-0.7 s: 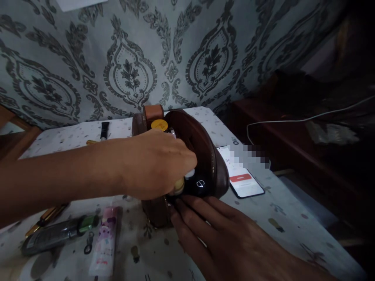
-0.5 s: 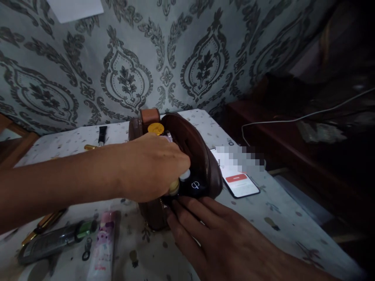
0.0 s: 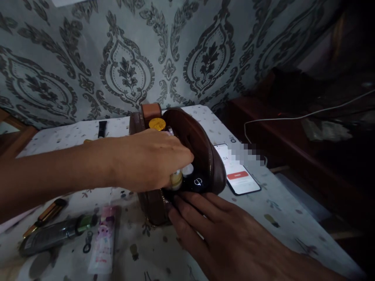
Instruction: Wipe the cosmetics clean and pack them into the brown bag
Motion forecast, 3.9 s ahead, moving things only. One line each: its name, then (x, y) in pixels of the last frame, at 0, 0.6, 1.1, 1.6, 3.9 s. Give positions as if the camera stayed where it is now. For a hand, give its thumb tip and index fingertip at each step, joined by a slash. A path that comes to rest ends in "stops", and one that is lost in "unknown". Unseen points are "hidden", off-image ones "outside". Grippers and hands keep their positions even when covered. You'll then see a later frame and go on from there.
small bottle with pale yellow cap: (176, 180) (173, 180) (166, 170) (169, 178) hidden
white wipe: hidden hidden (166, 158) (171, 169) hidden
left hand: (171, 173)/(175, 170) (170, 176)/(171, 171) (165, 165)/(172, 155) (165, 171)/(164, 168) unknown
right hand: (182, 223)/(168, 216) (178, 222)/(165, 213) (184, 222)/(167, 216) (184, 223)/(166, 214) (190, 220)/(171, 220)

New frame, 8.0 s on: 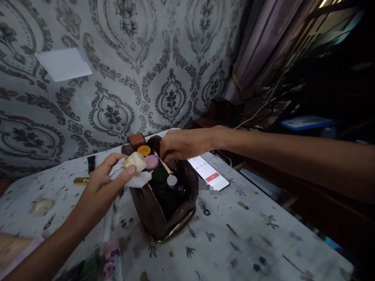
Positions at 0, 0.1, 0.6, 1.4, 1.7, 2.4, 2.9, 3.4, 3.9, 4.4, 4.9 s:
small bottle with pale yellow cap: (135, 162) (136, 162) (138, 161) (164, 170) (166, 168) (165, 167) (163, 170) stops
white wipe: (134, 176) (134, 176) (135, 175) (163, 165) (165, 164) (162, 163) (161, 164) (159, 164) (119, 176) outside outside
left hand: (138, 164)/(133, 159) (140, 164)/(135, 160) (142, 165)/(135, 159) (162, 171)/(167, 166) (164, 173)/(167, 165) (161, 173)/(168, 162) (159, 175)/(166, 165) (156, 175)/(166, 159) (134, 178)/(137, 165) outside outside
right hand: (169, 160)/(169, 167) (165, 159)/(165, 164) (163, 156)/(159, 157) (203, 164)/(201, 170) (214, 172)/(210, 179) (212, 182)/(206, 187) (199, 184)/(184, 168) (200, 185)/(186, 168) (203, 182)/(189, 165) (214, 231)/(197, 204) outside

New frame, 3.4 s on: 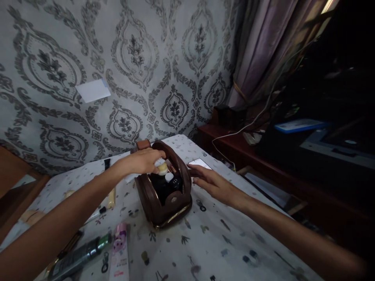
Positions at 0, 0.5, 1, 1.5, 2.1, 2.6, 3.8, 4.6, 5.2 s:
white wipe: (159, 162) (128, 166) (48, 267) outside outside outside hidden hidden outside
shiny gold cosmetic tube: (100, 178) (100, 178) (100, 178) (100, 178) (100, 178) (100, 178) (100, 179) (88, 214) outside
left hand: (157, 170)/(166, 159) (137, 167)/(141, 160) (74, 244)/(82, 244) outside outside outside outside outside outside/(89, 280)
right hand: (191, 178)/(182, 166) (190, 174)/(184, 163) (188, 202)/(182, 187) outside outside/(113, 276) outside/(115, 276) (99, 185)/(104, 179) (88, 214)/(94, 212) outside

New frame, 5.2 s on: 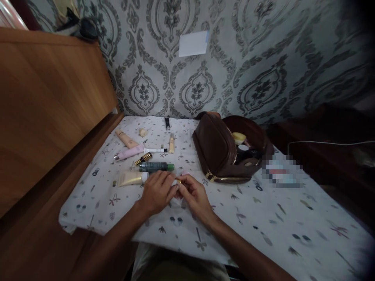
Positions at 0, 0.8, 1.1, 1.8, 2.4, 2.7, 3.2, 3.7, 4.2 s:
white wipe: (174, 183) (156, 177) (159, 180) hidden hidden (164, 180) (173, 176) (244, 160) (237, 145)
dark green spray bottle: (156, 167) (156, 167) (156, 167) (161, 166) (187, 181) (174, 188) (196, 177) (342, 179) hidden
shiny gold cosmetic tube: (178, 182) (164, 184) (168, 183) (163, 176) stops
pink cartoon cream tube: (178, 195) (179, 189) (180, 186) (178, 181) (184, 172) stops
left hand: (177, 183)/(176, 178) (158, 174)/(158, 178) (161, 177)/(161, 181) (156, 168)/(162, 162) (187, 187)/(189, 175) (176, 164)/(172, 163) (177, 153)/(178, 153) (243, 148)/(239, 147) (236, 146)/(240, 138)
right hand: (177, 182)/(175, 183) (174, 190)/(176, 174) (177, 191)/(175, 174) (183, 181)/(179, 170) (197, 175)/(194, 179) (201, 179)/(191, 179) (235, 191)/(226, 172) outside unknown

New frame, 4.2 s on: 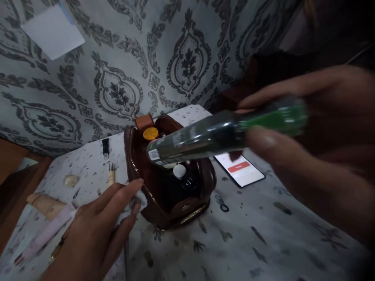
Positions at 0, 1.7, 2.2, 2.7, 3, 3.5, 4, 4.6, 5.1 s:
white wipe: (137, 203) hidden hidden (136, 203) (137, 206) (137, 147) (138, 129) (102, 98) (104, 124)
dark green spray bottle: hidden hidden hidden (145, 131) (141, 135) (146, 128) (171, 89) (156, 101) (152, 106)

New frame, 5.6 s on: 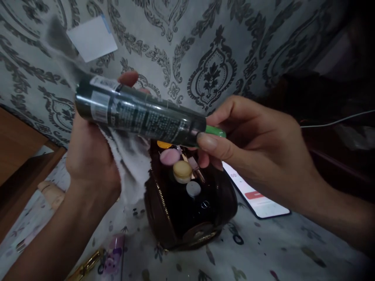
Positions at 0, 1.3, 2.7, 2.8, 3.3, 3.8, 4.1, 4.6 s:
white wipe: (126, 156) (129, 155) (131, 186) (131, 186) (132, 184) (135, 182) (133, 181) hidden
dark green spray bottle: (146, 115) (186, 130) (159, 153) (158, 155) (159, 162) (159, 162) (158, 159) (151, 174)
brown leather cosmetics bag: (189, 194) (189, 194) (180, 189) (180, 189) (180, 189) (179, 194) (175, 202) (176, 215)
left hand: (88, 75)/(136, 71) (127, 146)/(134, 136) (126, 197)/(144, 182) (126, 197)/(145, 183) (125, 198)/(146, 182) (129, 196)/(154, 177) (128, 201)/(149, 175) (87, 247)/(100, 222)
right hand: (190, 140)/(210, 137) (202, 115)/(210, 110) (153, 155)/(150, 145) (153, 161)/(151, 151) (159, 168)/(151, 164) (161, 167)/(153, 163) (161, 169)/(152, 162) (166, 153)/(162, 158)

